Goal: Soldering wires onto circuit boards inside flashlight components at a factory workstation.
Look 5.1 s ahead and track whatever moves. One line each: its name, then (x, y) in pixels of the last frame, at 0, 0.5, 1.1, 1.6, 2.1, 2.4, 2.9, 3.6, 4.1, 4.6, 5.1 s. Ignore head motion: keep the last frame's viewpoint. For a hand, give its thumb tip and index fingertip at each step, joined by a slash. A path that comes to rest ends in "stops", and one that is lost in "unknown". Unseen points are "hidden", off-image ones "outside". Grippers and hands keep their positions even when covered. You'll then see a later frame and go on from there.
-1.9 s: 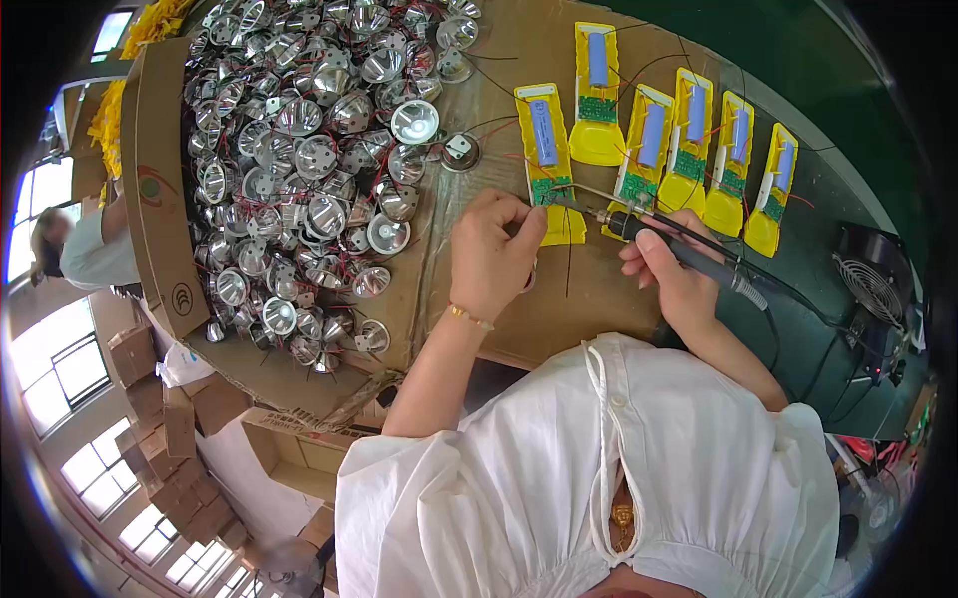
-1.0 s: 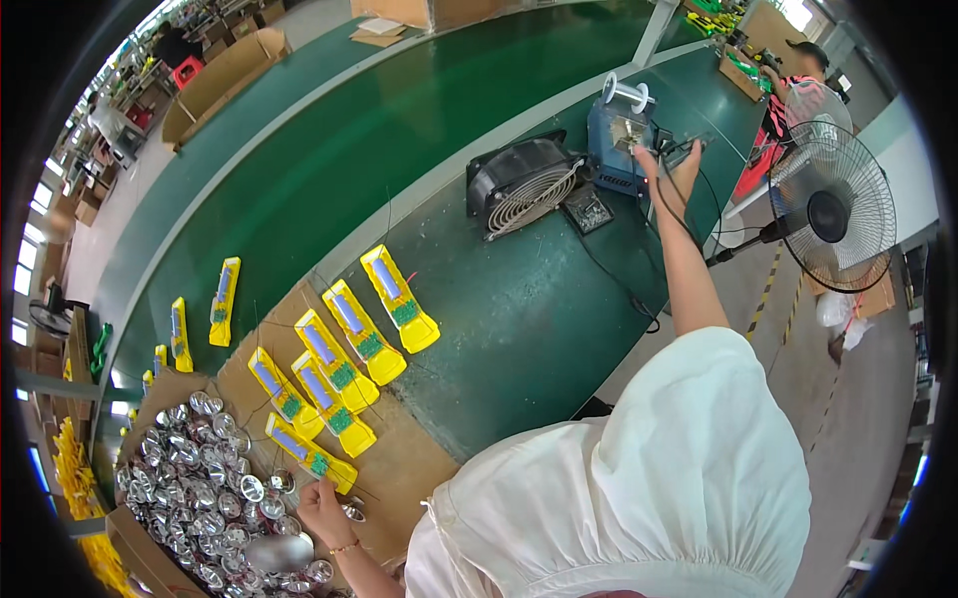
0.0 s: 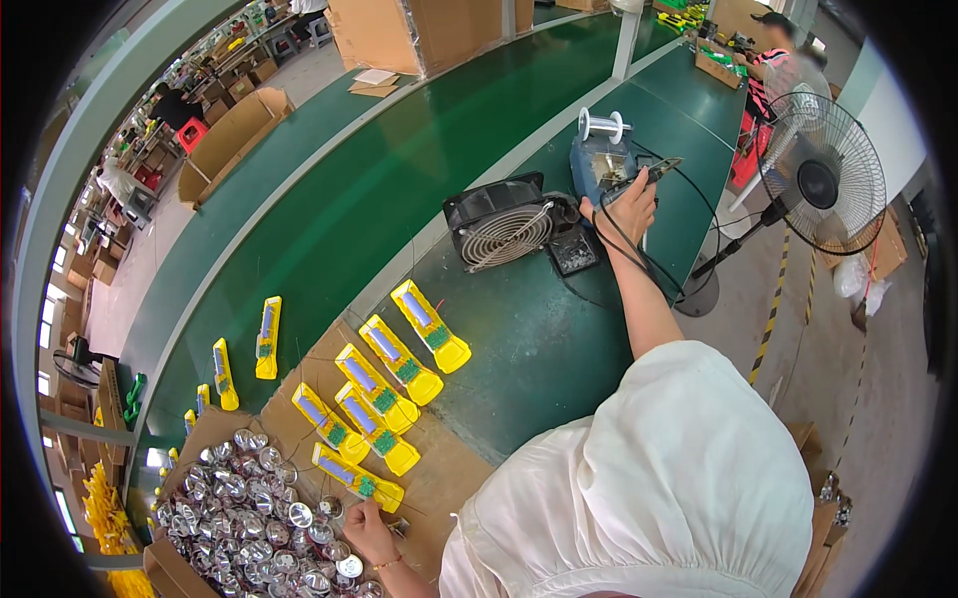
soldering iron: (635, 182) (676, 194) (436, 382) (466, 369) (489, 367) (472, 397) (450, 428) (455, 426) (448, 424) (444, 419) (459, 366)
blue solder feeder station: (603, 164) (611, 185) stops
yellow flashlight housing: (358, 478) (360, 468) outside hidden hidden hidden hidden hidden hidden hidden hidden
yellow flashlight housing: (329, 423) (329, 423) (329, 423) (329, 423) (354, 450) (349, 458) (349, 458) (349, 458) (349, 458) (349, 458) (340, 460)
silver reflector with wires: (398, 526) (416, 513) outside hidden hidden hidden hidden hidden hidden hidden hidden
silver reflector with wires: (329, 507) (329, 507) (329, 507) (329, 507) (329, 507) hidden hidden hidden hidden hidden (391, 480)
left hand: (368, 498)/(376, 505) (384, 490)/(379, 495) outside outside (372, 468)/(370, 479) (338, 482)/(332, 485) (378, 483)/(382, 488) (381, 482)/(384, 486) (381, 479)/(384, 485) (378, 478)/(380, 483) (354, 487)/(357, 485)
right hand: (592, 199)/(649, 166) (647, 177)/(682, 162) (419, 400)/(409, 381) (440, 390)/(440, 373) (466, 385)/(465, 375) (447, 418)/(448, 407) (427, 450)/(428, 439) (433, 440)/(432, 430) (423, 440)/(423, 430) (422, 429)/(423, 420) (447, 370)/(441, 361)

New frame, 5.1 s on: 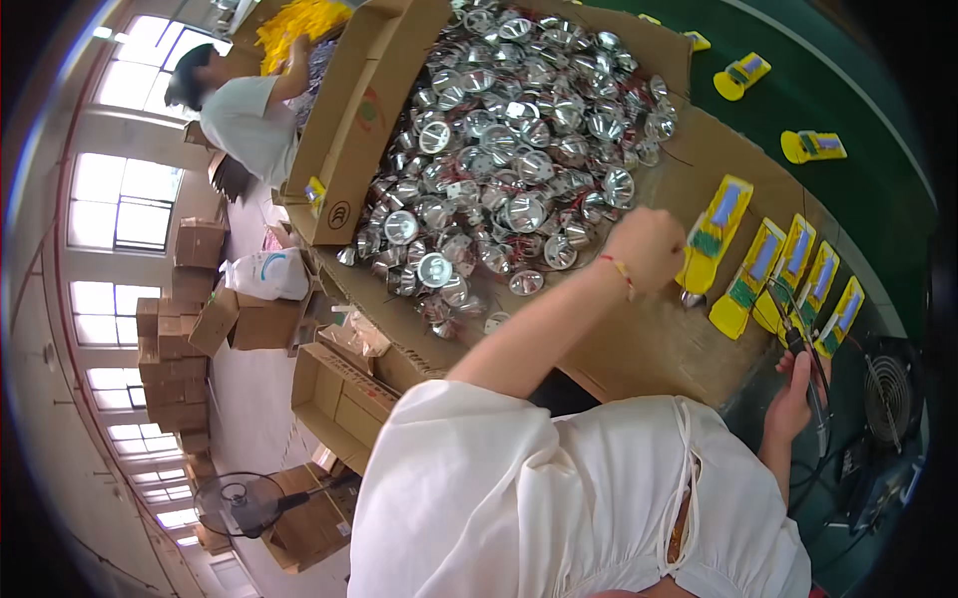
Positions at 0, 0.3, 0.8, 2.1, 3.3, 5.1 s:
soldering iron: (804, 363) (813, 374) (810, 392) (798, 393) (768, 351) (769, 339)
yellow flashlight housing: (714, 235) (431, 54) hidden hidden hidden hidden
left hand: (668, 245)/(665, 245) (414, 96)/(419, 98) (305, 109)/(290, 117) (660, 158)/(652, 147) (690, 256)/(684, 253) (690, 265)/(681, 267)
right hand: (802, 351)/(805, 340) (809, 352)/(810, 343) (805, 364)/(807, 360) (786, 364)/(792, 360) (750, 319)/(755, 318) (751, 308)/(752, 309)

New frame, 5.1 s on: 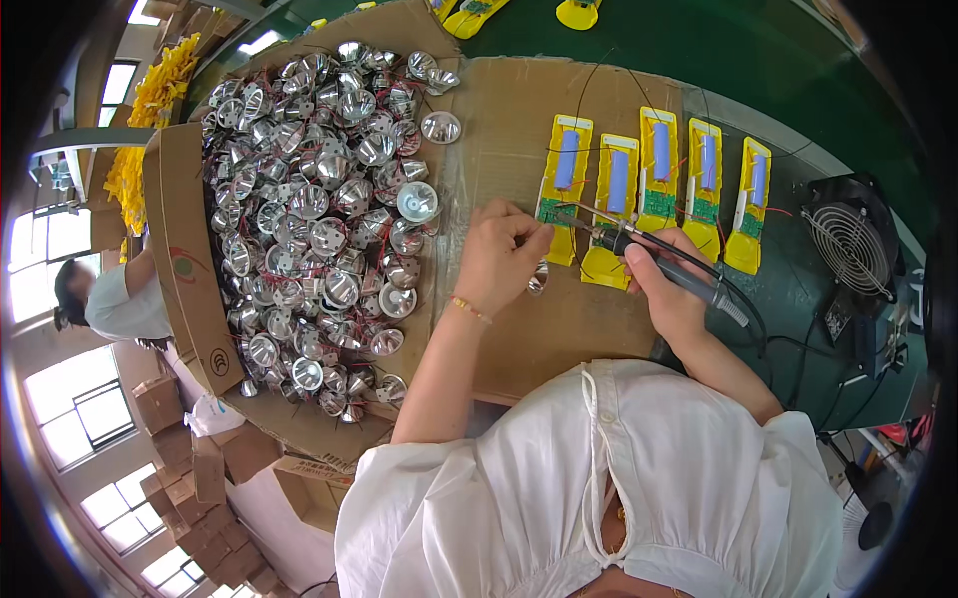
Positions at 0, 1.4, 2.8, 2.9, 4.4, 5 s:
soldering iron: (671, 269) (732, 255) (749, 335) (750, 337) (730, 303) (725, 314)
yellow flashlight housing: (563, 187) (137, 283) hidden hidden hidden hidden
silver reflector with wires: (536, 278) (183, 270) hidden hidden hidden hidden
silver reflector with wires: hidden hidden (476, 225) (502, 231) (602, 298) (605, 297)
left hand: (545, 232)/(538, 238) (168, 274)/(171, 273) (467, 220)/(461, 213) (492, 231)/(486, 222) (591, 243)/(584, 253) (596, 249)/(585, 250)
right hand: (632, 248)/(635, 245) (717, 240)/(713, 234) (717, 309)/(720, 297) (716, 310)/(721, 299) (699, 277)/(698, 266) (688, 288)/(693, 281)

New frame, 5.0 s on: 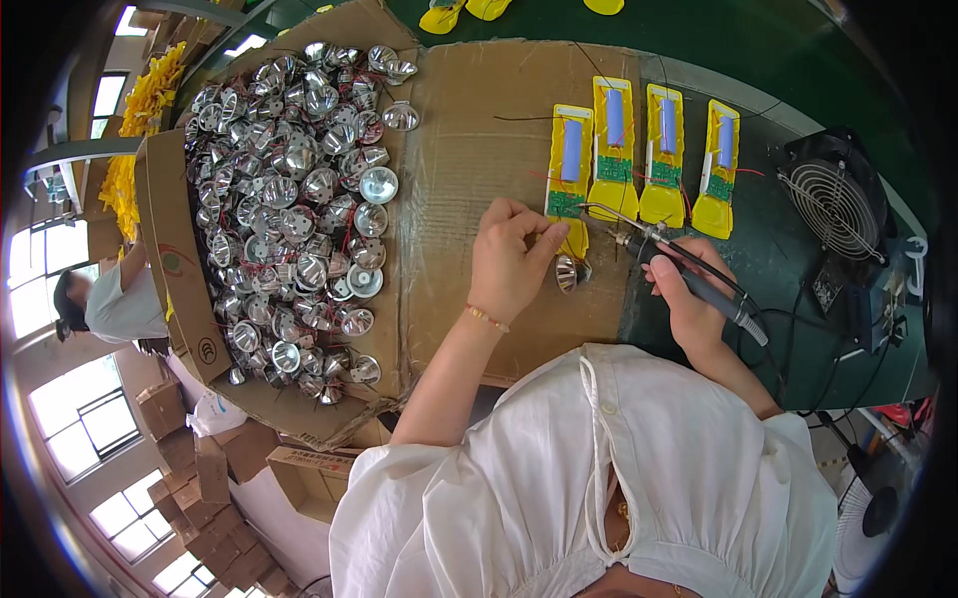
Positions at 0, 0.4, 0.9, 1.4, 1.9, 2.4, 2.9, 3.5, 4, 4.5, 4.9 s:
soldering iron: (698, 284) (694, 281) (706, 280) (731, 273) (737, 238) (714, 277) (714, 280) (729, 269) (736, 275) (726, 319) (686, 328)
yellow flashlight housing: (567, 179) (567, 179) (567, 179) (565, 178) (170, 189) (180, 271) hidden hidden hidden hidden hidden
yellow flashlight housing: (605, 6) (605, 6) (605, 6) (605, 6) (605, 6) (605, 6) (605, 6) (625, 1) (563, 207) stops
yellow flashlight housing: (488, 7) (488, 7) (488, 7) (488, 7) (488, 7) (488, 7) (488, 7) outside (473, 161) stops
left hand: (558, 223)/(548, 226) (564, 226)/(551, 231) (565, 225)/(551, 231) (552, 220)/(542, 221) (188, 232)/(197, 233) (182, 287)/(184, 294) outside (605, 17)/(598, 17) (515, 236)/(509, 222) (338, 212)/(333, 208) (527, 271)/(522, 267)
right hand: (655, 258)/(661, 251) (651, 258)/(655, 247) (669, 253)/(670, 242) (697, 246)/(697, 235) (709, 215)/(708, 212) (678, 243)/(680, 238) (677, 252)/(686, 247) (698, 251)/(710, 243) (708, 248)/(712, 239) (687, 292)/(692, 282) (645, 307)/(656, 299)

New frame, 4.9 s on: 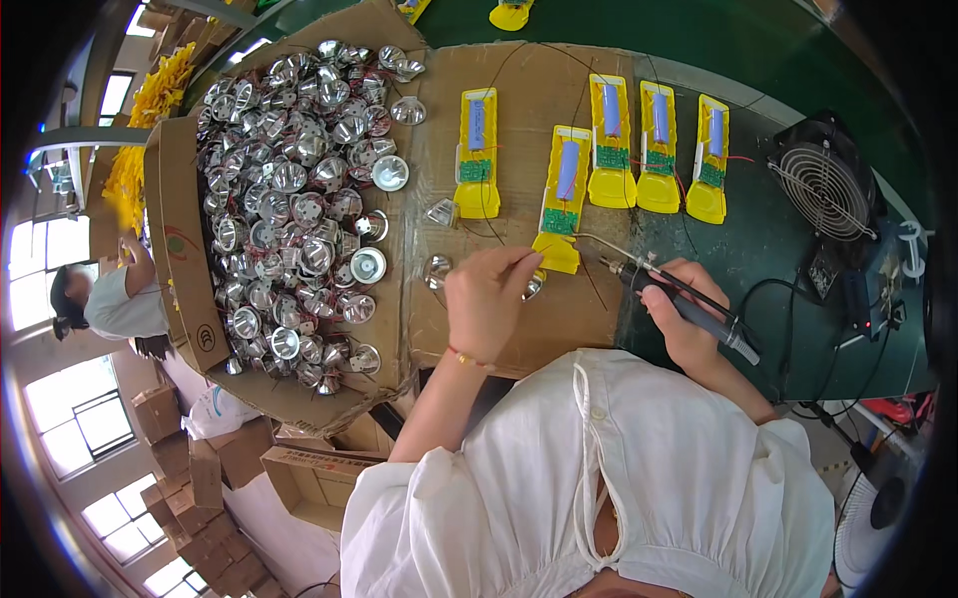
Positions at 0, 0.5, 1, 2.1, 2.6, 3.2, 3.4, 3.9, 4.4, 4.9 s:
soldering iron: (687, 308) (676, 298) (694, 301) (685, 291) (691, 284) (695, 293) (697, 298) (692, 296) (685, 292) (810, 238)
silver reflector with wires: (531, 284) hidden hidden hidden hidden (516, 266) (518, 264) (523, 269) hidden hidden
left hand: (530, 257)/(525, 254) (549, 242)/(542, 245) (548, 243)/(540, 245) (549, 240)/(545, 240) (551, 238)/(543, 238) (541, 289)/(546, 273) (545, 288)/(547, 276) (548, 260)/(544, 254) (545, 250)/(541, 249) (526, 251)/(520, 252)
right hand: (646, 288)/(657, 281) (637, 277)/(646, 271) (653, 275)/(659, 268) (639, 267)/(648, 261) (655, 258)/(655, 252) (661, 270)/(662, 262) (658, 274)/(661, 266) (653, 274)/(655, 266) (645, 271)/(652, 263) (794, 196)/(810, 177)

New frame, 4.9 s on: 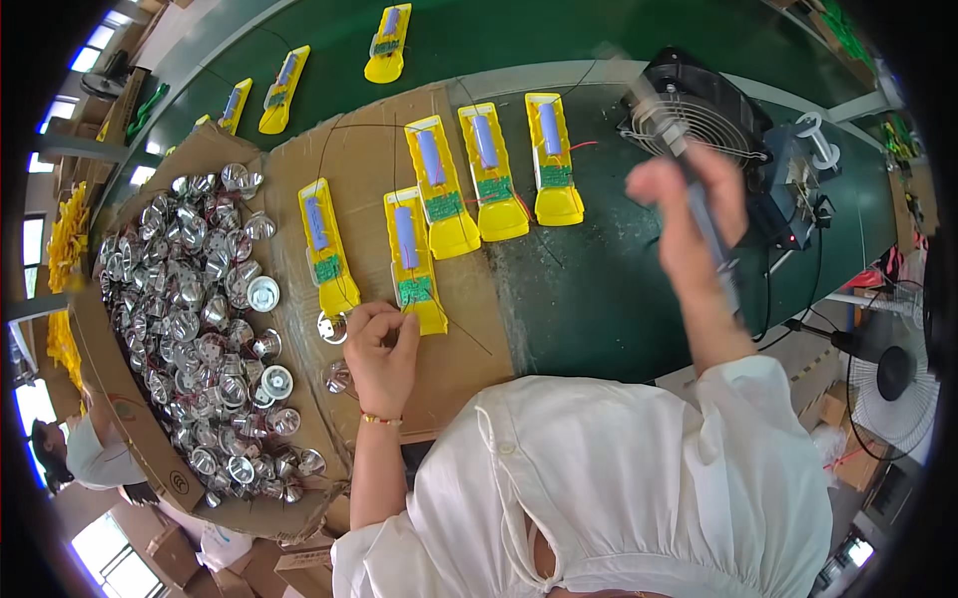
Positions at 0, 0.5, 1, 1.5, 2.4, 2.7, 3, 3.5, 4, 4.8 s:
soldering iron: (698, 202) (723, 99) (701, 94) (758, 101) (596, 258) (596, 281) (574, 281) (605, 295) (614, 248) (601, 249)
small black fan: (700, 112) (690, 117) (662, 110) (692, 112) stops
yellow flashlight housing: (413, 260) (413, 260) (413, 260) (413, 260) (100, 412) hidden hidden hidden hidden hidden
left hand: (411, 315)/(406, 317) (419, 310)/(414, 311) (419, 310)/(413, 311) (426, 310)/(419, 308) (111, 426)/(116, 427) (118, 385)/(121, 399) (224, 328)/(217, 316) (374, 321)/(366, 314) (451, 236)/(447, 244) (455, 223)/(448, 229)
right hand: (664, 165)/(679, 134) (682, 100)/(708, 43) (659, 102)/(674, 32) (695, 105)/(722, 45) (547, 260)/(553, 244) (547, 277)/(556, 260) (525, 281)/(532, 268) (549, 293)/(554, 278) (565, 245)/(573, 226) (554, 240)/(564, 225)

